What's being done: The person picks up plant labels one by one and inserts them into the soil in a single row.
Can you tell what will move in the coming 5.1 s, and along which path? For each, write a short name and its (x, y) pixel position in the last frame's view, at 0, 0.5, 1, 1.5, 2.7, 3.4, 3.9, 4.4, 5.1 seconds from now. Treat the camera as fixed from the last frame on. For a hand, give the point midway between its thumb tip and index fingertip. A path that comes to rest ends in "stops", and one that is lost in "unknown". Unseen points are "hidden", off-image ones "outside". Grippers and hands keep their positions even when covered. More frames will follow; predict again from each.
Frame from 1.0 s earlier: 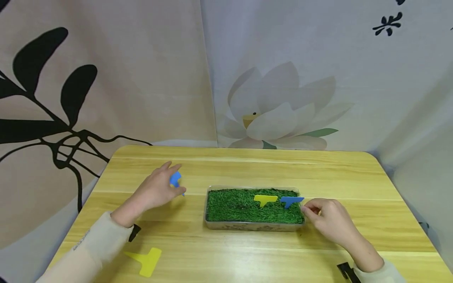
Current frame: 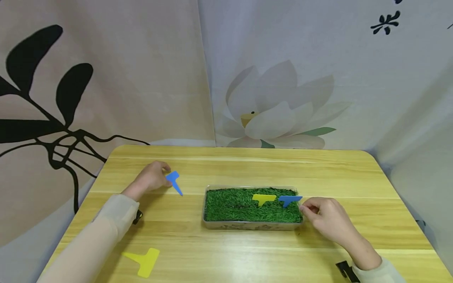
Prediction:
blue T-shaped plant label: (173, 179) (173, 180) (174, 180) (174, 179) (175, 169) (183, 160) (193, 162) (204, 167) (226, 180)
left hand: (169, 178) (169, 178) (168, 180) (168, 181) (168, 167) (175, 160) (184, 161) (195, 167) (216, 180)

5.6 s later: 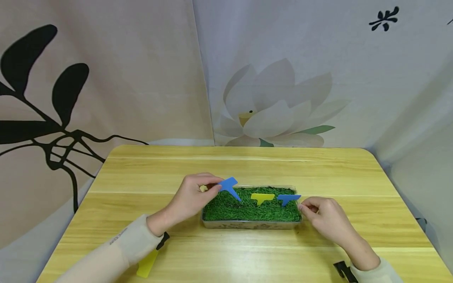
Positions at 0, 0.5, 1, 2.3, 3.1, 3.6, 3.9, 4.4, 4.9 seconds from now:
blue T-shaped plant label: (229, 186) (231, 190) (232, 192) (237, 196) stops
left hand: (221, 186) (223, 189) (225, 190) (231, 193) (231, 197) (232, 197) (233, 197) (233, 196) (232, 192)

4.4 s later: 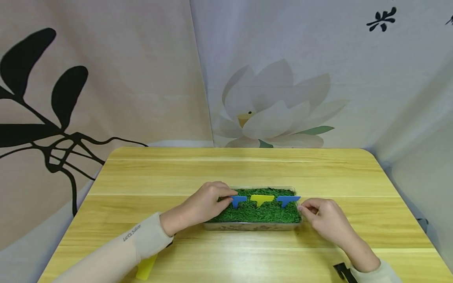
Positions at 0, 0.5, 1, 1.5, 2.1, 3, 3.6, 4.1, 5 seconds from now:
yellow T-shaped plant label: (146, 267) (146, 267) (146, 267) (146, 267) (146, 267) (151, 260) (157, 247) (155, 244) (152, 244)
left hand: (233, 197) (231, 193) (202, 182) (178, 214) (154, 259) (153, 262) (161, 246) (161, 246) (155, 244)

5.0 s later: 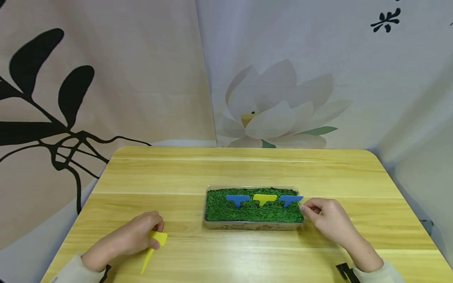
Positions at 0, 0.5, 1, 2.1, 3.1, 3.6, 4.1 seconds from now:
yellow T-shaped plant label: (156, 241) (153, 231) (153, 220) (173, 191) (207, 192) (213, 194) (214, 196)
left hand: (158, 242) (158, 233) (158, 217) (172, 192) (200, 192) (206, 194) (208, 195)

